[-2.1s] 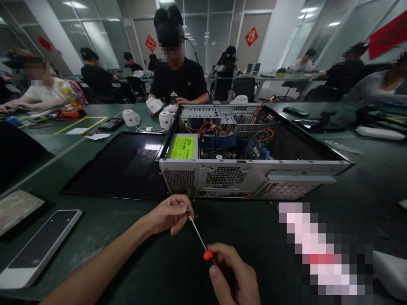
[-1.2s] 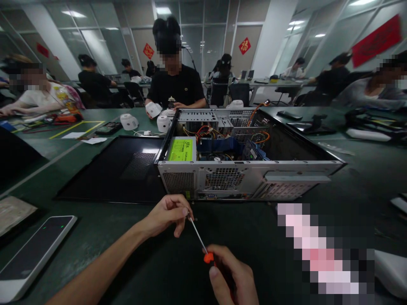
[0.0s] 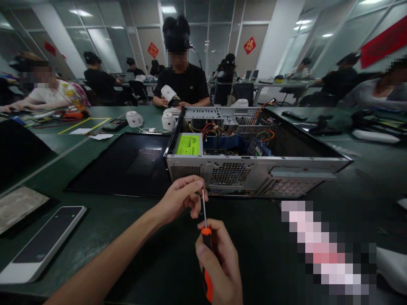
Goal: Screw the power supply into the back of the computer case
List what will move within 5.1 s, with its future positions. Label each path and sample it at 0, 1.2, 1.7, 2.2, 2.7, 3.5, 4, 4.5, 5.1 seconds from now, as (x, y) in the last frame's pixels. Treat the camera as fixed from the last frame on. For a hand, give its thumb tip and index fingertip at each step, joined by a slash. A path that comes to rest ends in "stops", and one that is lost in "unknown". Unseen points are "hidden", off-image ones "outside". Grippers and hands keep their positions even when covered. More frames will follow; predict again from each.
orange and black screwdriver: (207, 236) (201, 214) (199, 212) (202, 213) (204, 213) (209, 214) (197, 212) (200, 212) (200, 211)
small metal screw: (203, 186) (202, 168) stops
left hand: (206, 182)/(203, 190) (203, 186)/(209, 190) (204, 187)/(207, 194) (204, 186)/(208, 193) (201, 197)/(214, 188) (210, 199)/(214, 192) (198, 203)/(213, 194) (198, 201)/(214, 196) (199, 206)/(214, 199)
right hand: (200, 237)/(197, 230) (198, 209)/(190, 206) (197, 208)/(188, 209) (206, 206)/(193, 211) (214, 210)/(196, 212) (223, 236)/(205, 224) (203, 229)/(185, 223) (205, 235)/(189, 223) (206, 236)/(193, 216)

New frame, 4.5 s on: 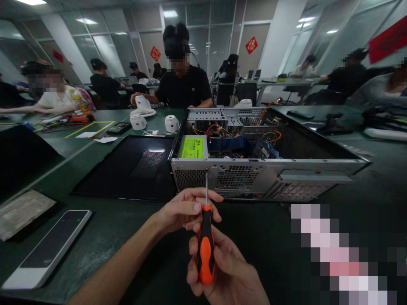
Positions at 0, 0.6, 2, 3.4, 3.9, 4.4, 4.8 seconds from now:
left hand: (204, 208)/(221, 201) (205, 213)/(220, 205) (209, 217)/(222, 217) (205, 211)/(217, 214) (217, 218)/(216, 218) (210, 212)/(224, 215) (213, 208)/(217, 217)
right hand: (213, 245)/(196, 231) (215, 246)/(199, 222) (211, 234)/(194, 230) (218, 241)/(194, 239) (193, 248)/(198, 253) (228, 232)/(213, 283) (227, 238)/(197, 243)

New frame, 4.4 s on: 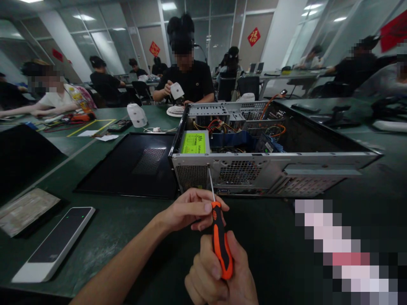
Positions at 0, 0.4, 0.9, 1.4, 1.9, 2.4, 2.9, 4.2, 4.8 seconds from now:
orange and black screwdriver: (217, 214) (214, 213) (212, 213) (212, 213) (211, 213) (214, 213) (213, 213) (207, 211) (206, 212)
left hand: (213, 208)/(227, 211) (215, 204)/(220, 213) (175, 114)/(170, 146) (218, 139)/(201, 134) (220, 142)/(205, 134) (219, 143)/(205, 131) (219, 143)/(209, 130) (219, 144)/(208, 131) (219, 143)/(205, 130)
right hand: (231, 228)/(216, 278) (231, 234)/(200, 238) (222, 232)/(194, 236) (228, 231)/(196, 231) (220, 232)/(196, 225) (207, 229)/(225, 212) (207, 233)/(219, 225) (188, 274)/(188, 251) (201, 270)/(190, 269)

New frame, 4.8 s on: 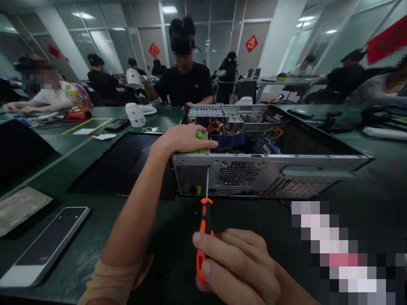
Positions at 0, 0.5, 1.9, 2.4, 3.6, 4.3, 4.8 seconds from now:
right hand: (201, 270)/(189, 270) (213, 279)/(193, 268) (193, 258)/(190, 265) (204, 263)/(189, 267) (209, 248)/(205, 269) (203, 264)/(195, 268) (196, 284)/(195, 262)

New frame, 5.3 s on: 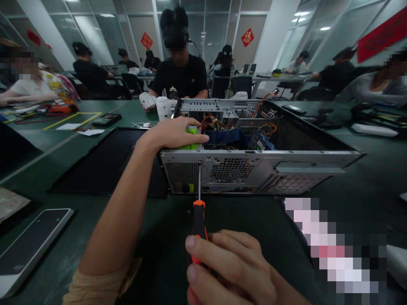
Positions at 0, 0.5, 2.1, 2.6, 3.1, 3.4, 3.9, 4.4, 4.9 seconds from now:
left hand: (207, 139)/(198, 126) (210, 140)/(199, 126) (211, 141)/(200, 126) (211, 141)/(201, 125) (215, 144)/(203, 132) (216, 142)/(204, 132) (213, 146)/(203, 131) stops
right hand: (199, 282)/(190, 278) (210, 281)/(189, 281) (205, 267)/(185, 276) (195, 274)/(201, 280) (196, 259)/(180, 272) (185, 270)/(169, 280) (196, 274)/(203, 268) (193, 272)/(184, 274) (188, 271)/(178, 277)

